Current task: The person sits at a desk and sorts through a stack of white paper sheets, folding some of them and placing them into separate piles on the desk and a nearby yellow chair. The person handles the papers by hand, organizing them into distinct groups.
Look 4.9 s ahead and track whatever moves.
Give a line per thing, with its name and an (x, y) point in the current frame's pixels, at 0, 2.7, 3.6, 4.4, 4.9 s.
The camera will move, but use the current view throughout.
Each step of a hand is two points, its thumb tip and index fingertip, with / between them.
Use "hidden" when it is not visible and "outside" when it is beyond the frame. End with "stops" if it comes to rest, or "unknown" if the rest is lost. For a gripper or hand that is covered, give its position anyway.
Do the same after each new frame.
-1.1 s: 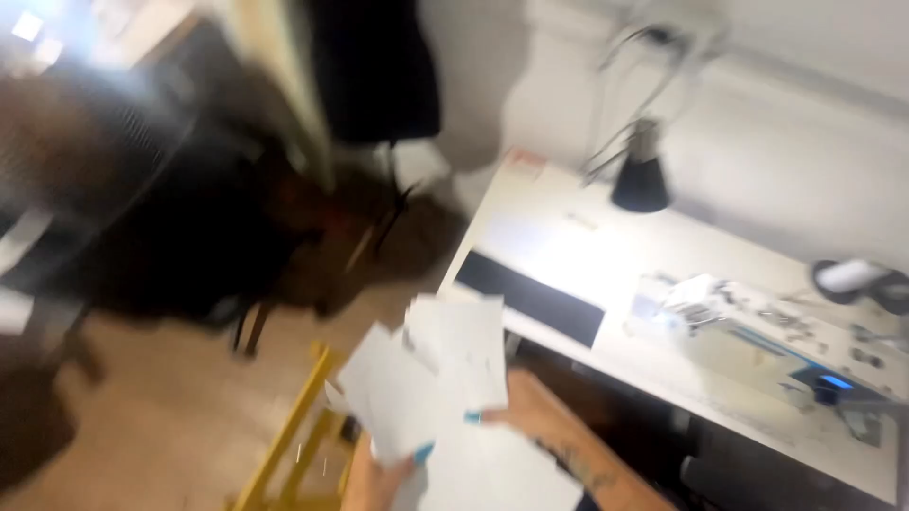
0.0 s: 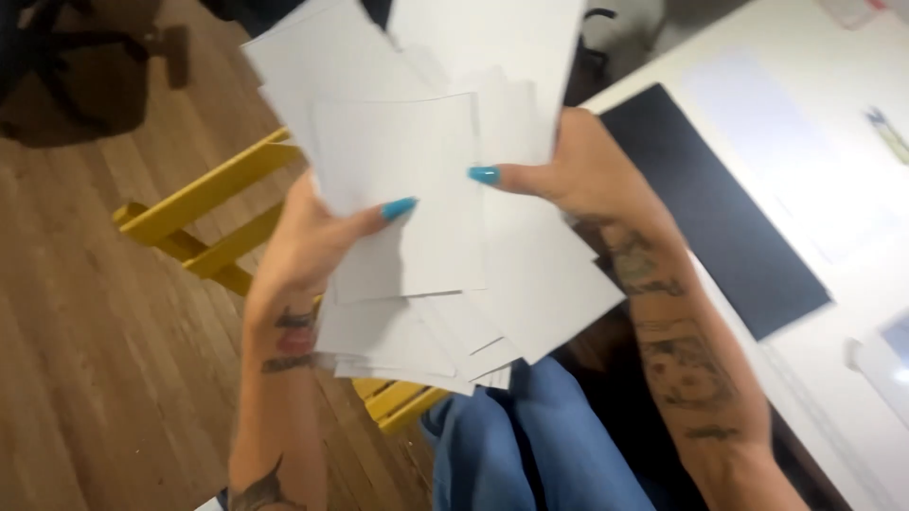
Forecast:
loose stack of white paper pieces: (447, 213) (530, 371) (511, 376) stops
yellow wooden chair: (263, 248) hidden (229, 313) stops
rectangular white paper sheets: (398, 196) hidden (486, 409) (794, 463) (799, 424)
right hand: (472, 179)/(498, 152) (520, 443)/(543, 395) (555, 432)/(603, 382) outside unknown

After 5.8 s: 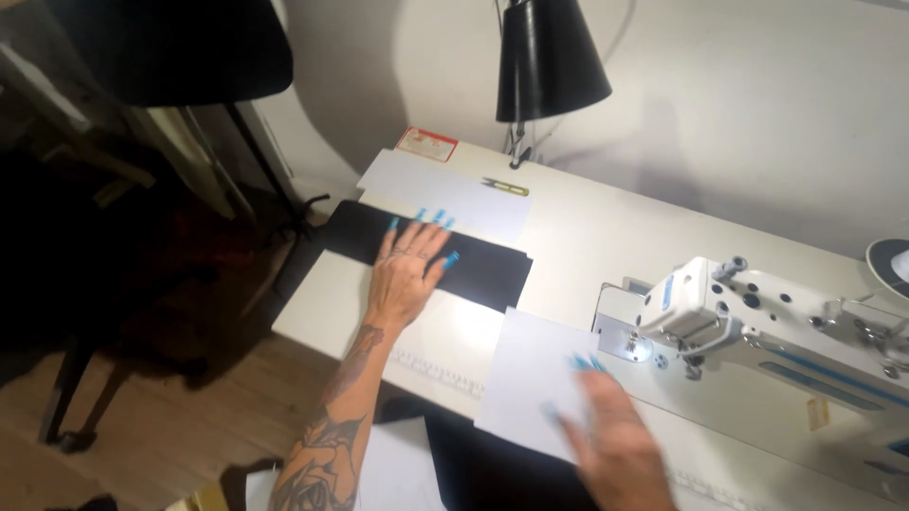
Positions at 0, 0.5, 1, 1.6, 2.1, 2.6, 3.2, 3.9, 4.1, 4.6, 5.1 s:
black fabric strip: (423, 257) (431, 247) stops
rectangular white paper sheets: (547, 380) (563, 378) (565, 361) stops
long white paper strips: hidden hidden outside outside outside outside outside outside outside outside (362, 433)
left hand: (450, 263)/(449, 229) (440, 281)/(442, 244) outside outside outside outside outside outside outside outside (219, 507)/(213, 485)
right hand: (554, 422)/(575, 364) (528, 464)/(542, 394) outside outside outside outside outside outside outside outside (425, 476)/(441, 435)

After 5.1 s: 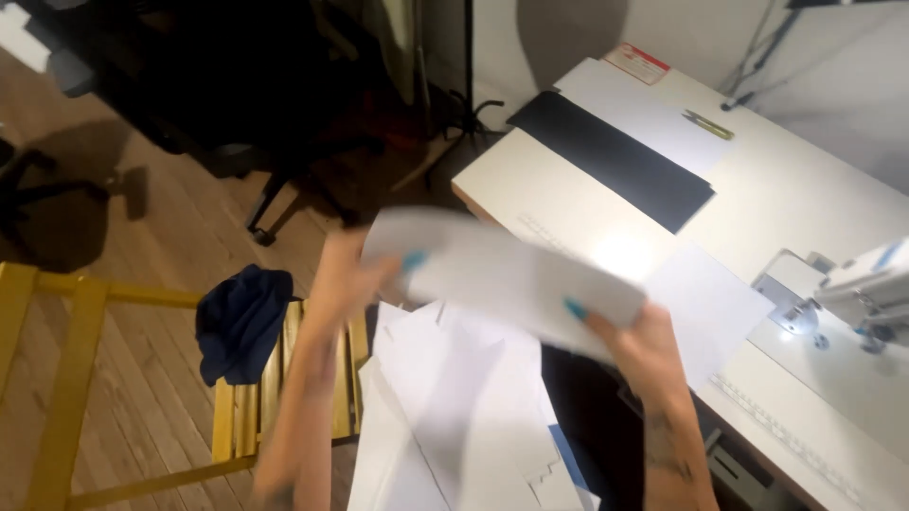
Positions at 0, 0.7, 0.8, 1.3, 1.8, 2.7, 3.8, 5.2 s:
long white paper strips: (504, 277) (543, 211) (543, 211) (543, 211) (543, 211) (543, 211) hidden hidden
long white paper strip: hidden hidden hidden hidden (440, 464) (558, 417) (543, 200) (526, 212)
left hand: (421, 259)/(416, 246) (439, 178)/(410, 140) (398, 241)/(371, 217) (411, 400)/(401, 388) (418, 403)/(375, 385) (363, 396)/(322, 370) (486, 136)/(478, 117) (333, 380)/(333, 366)
right hand: (568, 309)/(584, 292) (576, 281)/(623, 258) (541, 341)/(575, 310) (463, 434)/(492, 365) (454, 406)/(473, 348) (571, 412)/(585, 399) (584, 247)/(593, 266) (548, 386)/(548, 376)

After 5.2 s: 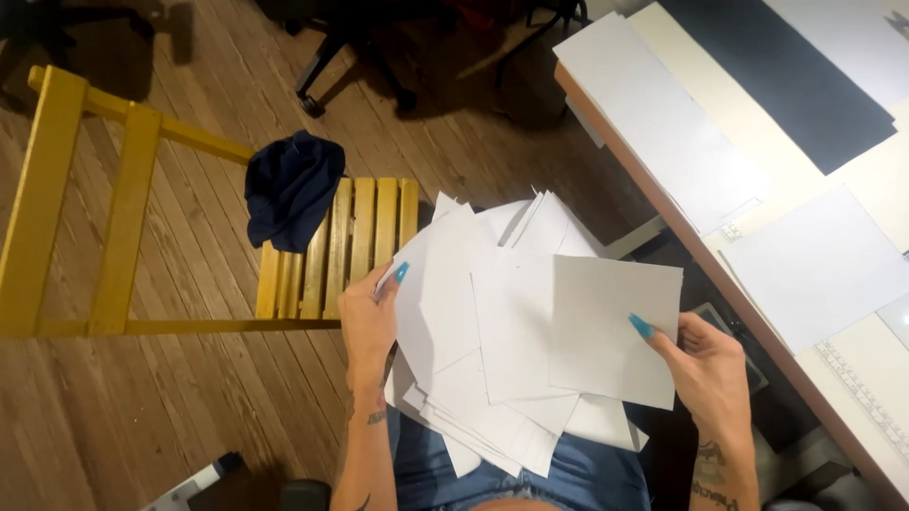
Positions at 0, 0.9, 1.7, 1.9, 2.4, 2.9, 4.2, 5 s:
bundle of rectangular white sheets: (547, 326) (463, 343) (502, 323) (517, 329) (513, 351) (478, 343) (544, 353) (629, 332)
left hand: (396, 275)/(396, 260) (368, 297)/(378, 299) (424, 256)/(405, 271) (438, 263)/(419, 236) (435, 312)/(425, 305) (438, 321)/(435, 309) (517, 325)/(500, 313) (572, 340)/(558, 298)
right hand: (641, 332)/(640, 321) (571, 416)/(560, 410) (600, 351)/(603, 346) (597, 362)/(627, 325) (584, 348)/(574, 314) (509, 338)/(527, 294) (581, 350)/(570, 334) (620, 337)/(646, 312)

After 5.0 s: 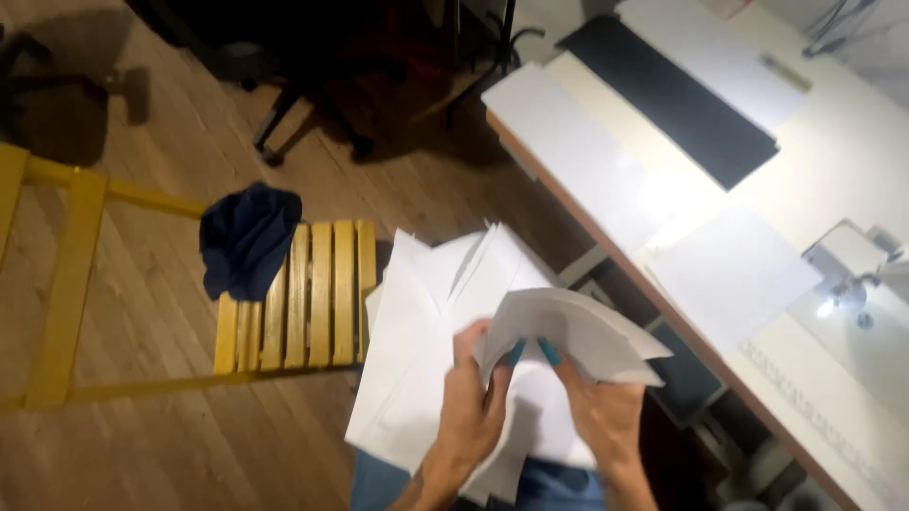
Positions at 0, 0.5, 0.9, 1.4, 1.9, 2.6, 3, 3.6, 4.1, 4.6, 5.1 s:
bundle of rectangular white sheets: (568, 341) (550, 351) (522, 371) (678, 282) (728, 218) stops
small square white sheets: hidden hidden hidden (535, 422) (546, 362) (579, 326) (770, 293) (725, 286) stops
long white paper strip: hidden hidden hidden hidden hidden hidden hidden (483, 355) (471, 398) (546, 267) (600, 150)
left hand: (506, 353)/(491, 315) (520, 367)/(517, 337) (509, 336)/(491, 311) (530, 384)/(520, 368) (496, 352)/(504, 323) (531, 323)/(526, 317) (390, 278)/(390, 269) (485, 310)/(440, 265) (416, 364)/(389, 397) (398, 380)/(384, 388) (397, 368)/(383, 382)
right hand: (554, 347)/(578, 321) (552, 360)/(561, 346) (550, 341)/(554, 326) (676, 320)/(694, 294) (577, 365)/(610, 350) (584, 351)/(594, 332) (802, 312)/outside (488, 383)/(522, 318) (454, 374)/(497, 321) (583, 250)/(589, 235) (571, 87)/(577, 38)

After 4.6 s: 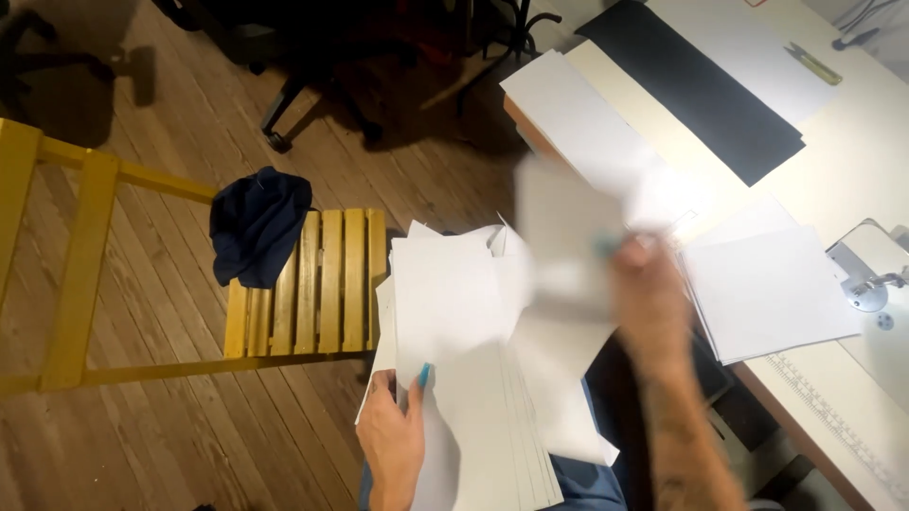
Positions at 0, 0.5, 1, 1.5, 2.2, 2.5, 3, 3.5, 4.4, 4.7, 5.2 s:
long white paper strip: (568, 270) (625, 152) (620, 144) stops
thick bundle of long white strips: (462, 369) (461, 362) (465, 361) (457, 380) (465, 410) (468, 404) (496, 407) (477, 365) (634, 373) (566, 353) (494, 301)
left hand: (416, 380)/(401, 388) (415, 368)/(401, 382) (434, 299)/(408, 282) (440, 329)/(408, 299) (429, 261)/(410, 233) (427, 299)/(434, 281) (377, 373)/(418, 334) (440, 364)/(432, 310) (464, 397)/(478, 373) (366, 333)/(366, 317) (407, 342)/(400, 326)
right hand: (609, 254)/(617, 238) (599, 87)/(606, 37) (491, 308)/(528, 278) (460, 333)/(482, 309) (503, 409)/(493, 379) (505, 416)/(503, 400) (533, 379)/(517, 350) (491, 366)/(524, 309) (723, 341)/(712, 324) (728, 340)/(737, 330) (588, 334)/(595, 313)

